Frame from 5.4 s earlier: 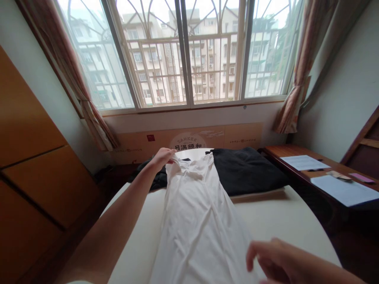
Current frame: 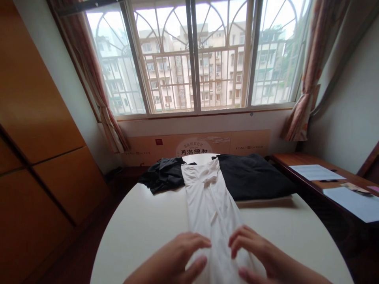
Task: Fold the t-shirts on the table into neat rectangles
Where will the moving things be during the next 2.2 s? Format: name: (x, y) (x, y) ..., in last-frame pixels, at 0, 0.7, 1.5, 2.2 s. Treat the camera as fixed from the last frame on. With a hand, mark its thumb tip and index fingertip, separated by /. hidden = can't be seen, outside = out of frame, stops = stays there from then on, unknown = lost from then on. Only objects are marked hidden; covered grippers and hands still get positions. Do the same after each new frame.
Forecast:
left hand: (201, 242)/(209, 233) (191, 174)/(185, 168) (205, 184)/(200, 176) (191, 169)/(191, 165)
right hand: (234, 251)/(229, 246) (208, 188)/(209, 180) (208, 195)/(209, 182) (212, 170)/(212, 163)

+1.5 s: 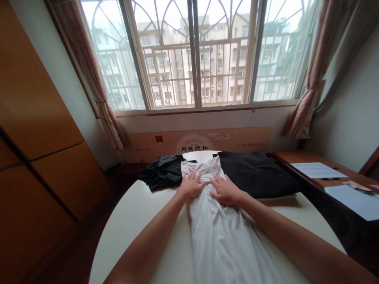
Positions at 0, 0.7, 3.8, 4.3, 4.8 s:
white t-shirt: (217, 219) (215, 214) hidden (221, 210) (221, 223)
left hand: (207, 182)/(201, 173) (191, 166)/(191, 162) (236, 255)/(239, 246) (221, 215)/(225, 218) (238, 275)/(239, 277)
right hand: (210, 193)/(210, 179) (213, 167)/(214, 160) unknown

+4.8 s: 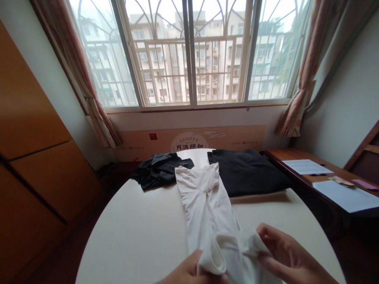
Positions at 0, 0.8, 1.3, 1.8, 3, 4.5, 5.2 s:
white t-shirt: (213, 221) (206, 195) (205, 196) (202, 195) (209, 233) (210, 233) (232, 220)
left hand: (228, 273)/(230, 274) (191, 161)/(187, 169) (181, 170)/(177, 164) (186, 226)/(189, 232) (198, 224)/(190, 202) (188, 200)/(179, 191) (205, 182)/(208, 177)
right hand: (255, 252)/(251, 251) (209, 163)/(207, 164) (211, 163)/(210, 161) (237, 213)/(234, 219) (211, 216)/(210, 194) (209, 189)/(222, 189) (234, 168)/(233, 168)

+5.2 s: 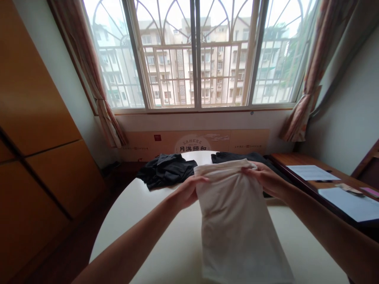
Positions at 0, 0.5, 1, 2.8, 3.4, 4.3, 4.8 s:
white t-shirt: (237, 219) (255, 165) (252, 172) (257, 177) stops
black Nike t-shirt: (166, 171) (166, 171) (166, 171) (189, 200) (198, 182) (198, 178) (205, 189)
left hand: (211, 182)/(214, 178) (241, 146)/(238, 143) unknown
right hand: (239, 170)/(238, 170) (258, 140)/(258, 141) (251, 154)/(251, 153) (217, 185)/(219, 184) (235, 163)/(234, 166) (246, 177)/(237, 176) (253, 174)/(252, 176)

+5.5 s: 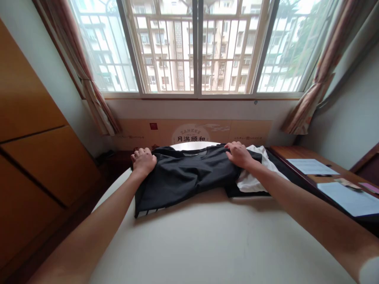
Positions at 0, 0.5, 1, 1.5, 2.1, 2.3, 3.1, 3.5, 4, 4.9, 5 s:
black Nike t-shirt: (189, 174) (193, 172) (196, 172) (194, 170) (205, 181) (205, 192) (207, 218) (207, 218) (203, 209) (202, 200) (202, 199)
left hand: (153, 155)/(148, 153) (183, 197)/(184, 193) (166, 173)/(164, 179) (186, 199)/(181, 193) (162, 166)/(162, 168) (174, 183)/(174, 183) (137, 255)/(171, 235) (180, 214)/(182, 211) (171, 191)/(175, 182) (149, 145)/(149, 145) (152, 147)/(151, 145)
right hand: (228, 153)/(226, 149) (221, 182)/(216, 184) (220, 180)/(219, 182) (222, 177)/(218, 180) (255, 156)/(253, 157) (243, 165)/(240, 162) outside/(277, 265) (222, 216)/(217, 208) (234, 217)/(220, 201) (250, 146)/(249, 144) (248, 148)/(249, 145)

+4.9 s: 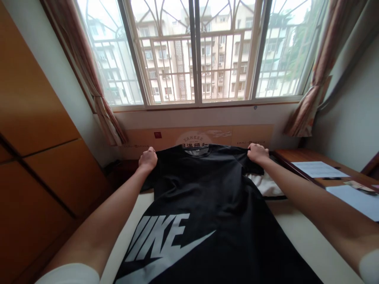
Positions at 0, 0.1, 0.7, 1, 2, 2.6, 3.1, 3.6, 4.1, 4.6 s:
black Nike t-shirt: (204, 205) (205, 204) (204, 206) (204, 208) (204, 208) (206, 206) (203, 210) (203, 213) (201, 216) (197, 217)
left hand: (154, 153)/(154, 153) (157, 155)/(155, 153) (186, 172)/(182, 164) (201, 178)/(196, 168) (180, 175)/(173, 166) (190, 180)/(186, 170) (190, 181)/(186, 171) (190, 182)/(186, 171) (190, 181)/(186, 169) (200, 177)/(204, 177)
right hand: (250, 151)/(249, 149) (248, 153)/(249, 150) (217, 168)/(219, 160) (201, 176)/(204, 167) (218, 162)/(220, 156) (254, 154)/(258, 151) (210, 146)/(212, 140) (193, 164)/(196, 158) (251, 230)/(265, 235) outside/(243, 260)

